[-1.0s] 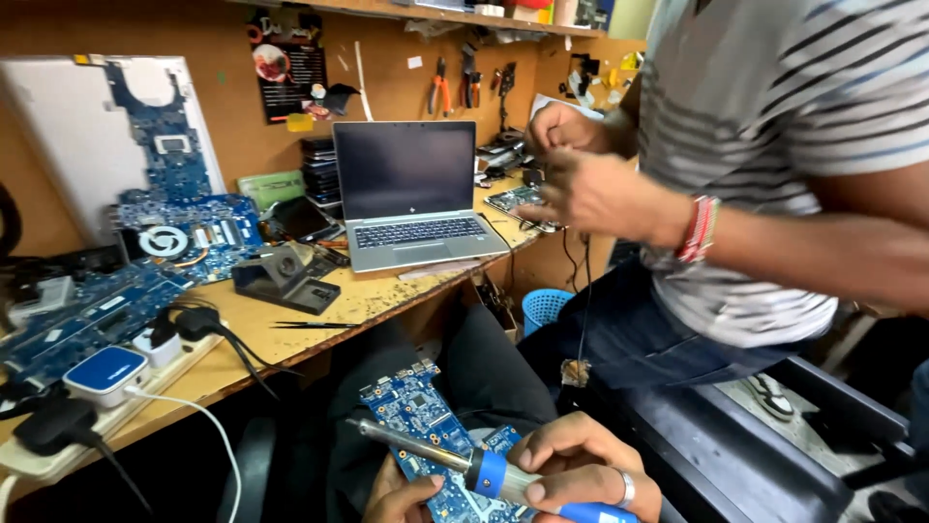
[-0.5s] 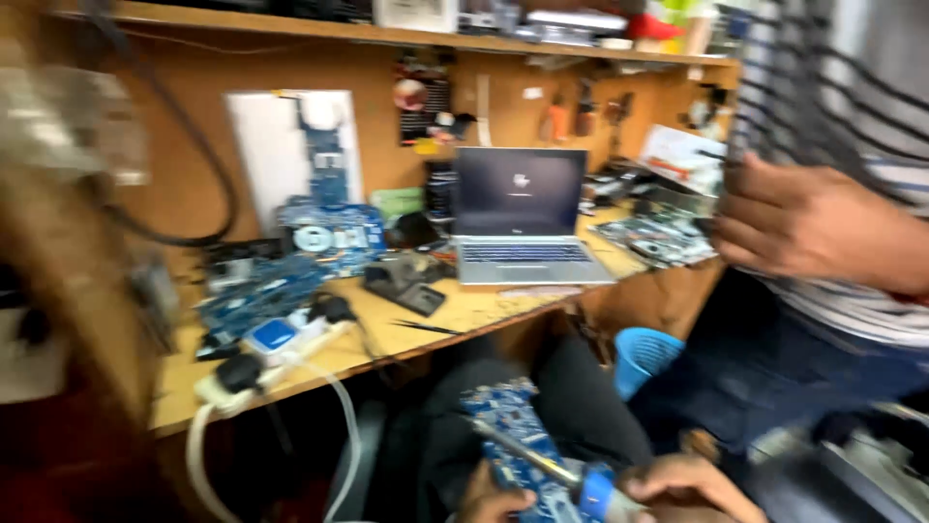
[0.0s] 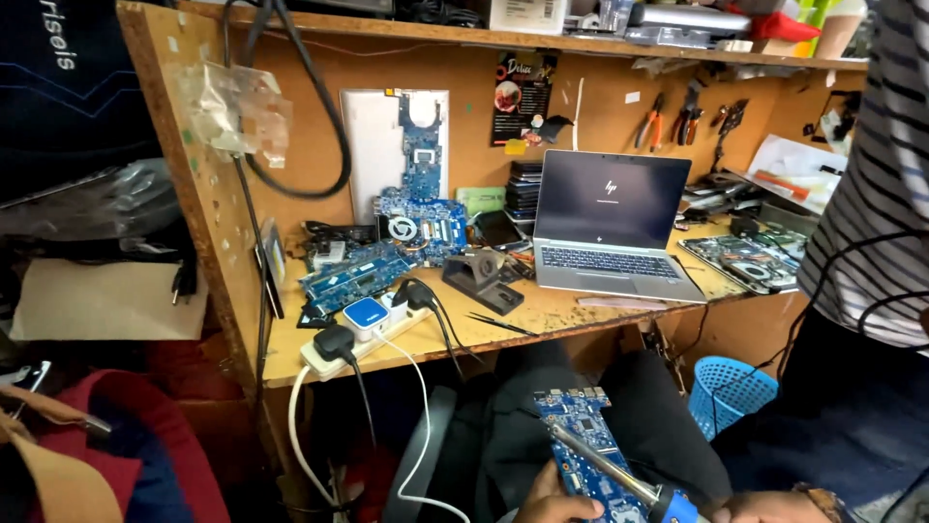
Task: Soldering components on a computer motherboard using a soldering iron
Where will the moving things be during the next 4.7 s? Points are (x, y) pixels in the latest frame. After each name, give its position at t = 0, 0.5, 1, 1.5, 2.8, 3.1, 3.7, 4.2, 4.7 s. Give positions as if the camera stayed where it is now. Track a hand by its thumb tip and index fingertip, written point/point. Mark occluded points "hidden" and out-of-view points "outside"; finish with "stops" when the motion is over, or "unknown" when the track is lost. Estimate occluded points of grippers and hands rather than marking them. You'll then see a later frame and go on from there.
blue-handled soldering iron: (671, 522) outside (687, 512) (681, 510) (680, 507) (675, 503) (674, 496) (675, 495) (687, 488)
left hand: (598, 493)/(588, 455) (587, 510)/(583, 467) (585, 494)/(566, 461) (586, 497)/(568, 455) (588, 498)/(568, 454) (585, 495)/(559, 454) (586, 501)/(575, 453) stops

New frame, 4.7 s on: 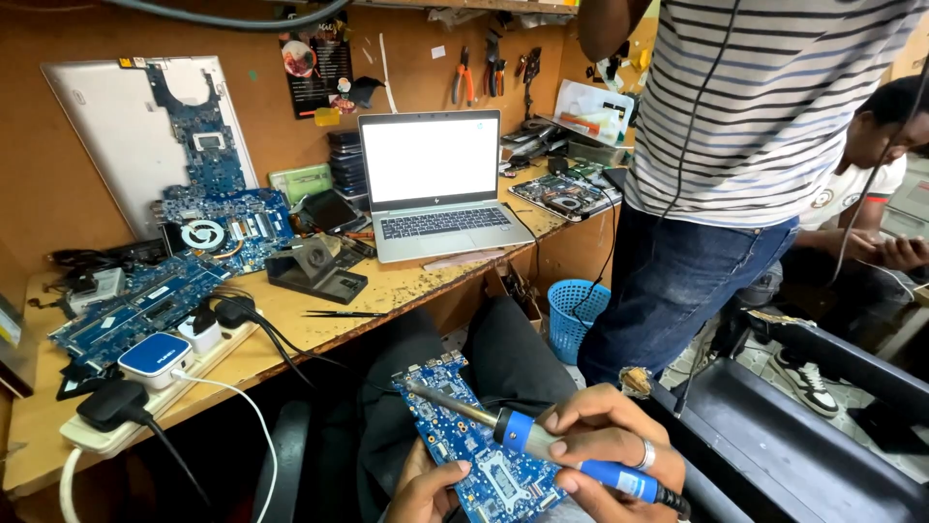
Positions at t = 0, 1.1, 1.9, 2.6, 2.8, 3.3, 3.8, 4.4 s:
blue-handled soldering iron: (518, 431) (531, 414) (571, 393) (592, 402) (597, 393) stops
right hand: (555, 461)/(555, 455) (568, 443)/(564, 438) (614, 428)/(611, 418) (615, 427)/(637, 427) (621, 414)/(636, 415) (634, 427)/(638, 399) (642, 414)/(636, 405) (626, 411)/(635, 402)

